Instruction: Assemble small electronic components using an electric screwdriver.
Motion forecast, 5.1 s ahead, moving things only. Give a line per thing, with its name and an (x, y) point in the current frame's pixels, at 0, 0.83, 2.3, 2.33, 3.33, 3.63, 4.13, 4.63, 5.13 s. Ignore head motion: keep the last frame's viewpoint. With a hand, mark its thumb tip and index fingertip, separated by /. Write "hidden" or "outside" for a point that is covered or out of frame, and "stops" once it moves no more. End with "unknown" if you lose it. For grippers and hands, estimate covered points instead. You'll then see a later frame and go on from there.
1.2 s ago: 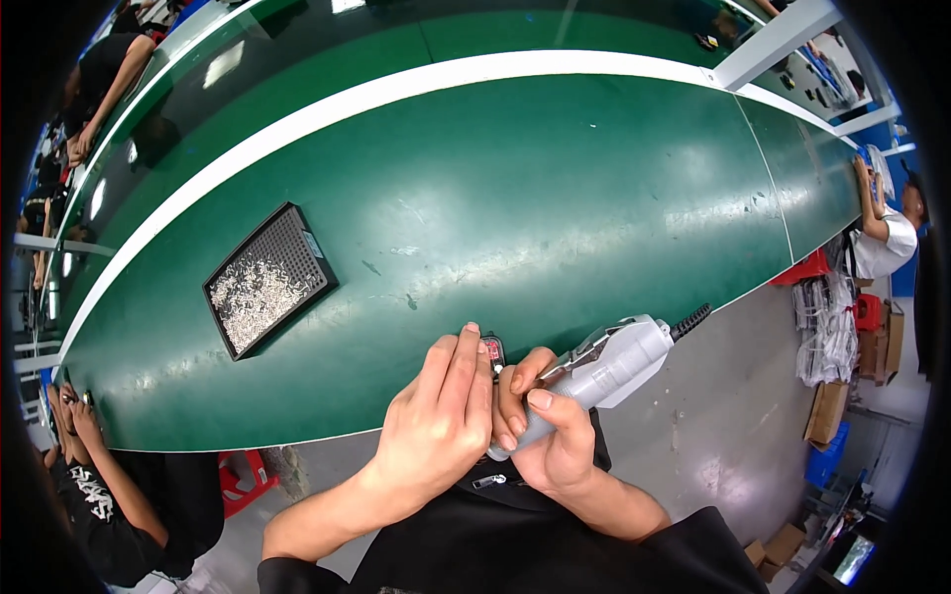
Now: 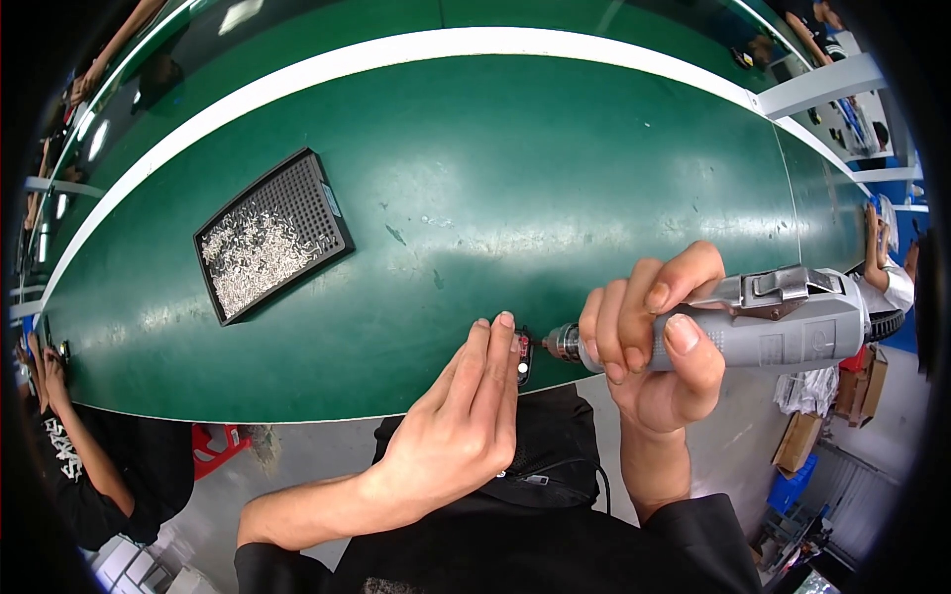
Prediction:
grey electric screwdriver: (731, 330) (587, 311) (689, 262) (686, 261) (679, 271) (687, 279) (678, 275) stops
small black and red electronic component: (522, 358) hidden hidden hidden (136, 275) stops
left hand: (479, 395)/(499, 346) (478, 387)/(500, 341) (227, 387)/(219, 358) (216, 378)/(208, 350) (193, 261)/(184, 244) (262, 254)/(252, 232) (254, 258)/(257, 243) (264, 247)/(247, 229) (268, 246)/(253, 243)
right hand: (683, 323)/(663, 295) (515, 343)/(527, 305) (664, 251)/(649, 247) (660, 248)/(646, 244) (688, 252)/(674, 243) (684, 259)/(671, 250) (656, 259)/(649, 251) stops

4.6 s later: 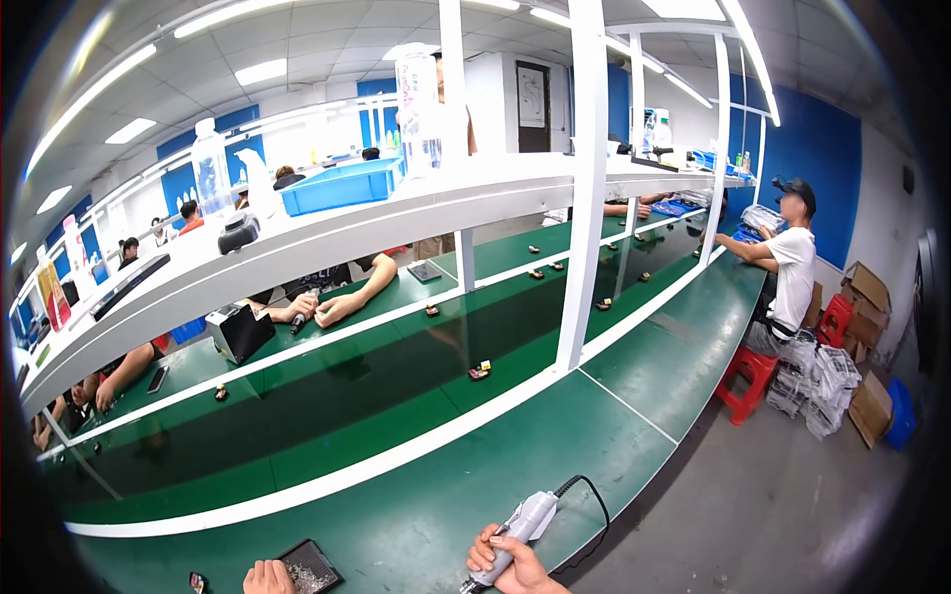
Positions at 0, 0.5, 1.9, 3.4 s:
left hand: (294, 582)/(282, 572) (297, 580)/(289, 578) (434, 582)/(433, 577) (440, 585)/(437, 586)
right hand: (491, 538)/(492, 536) (495, 539)/(493, 536) (519, 514)/(512, 514) (514, 519)/(508, 519)

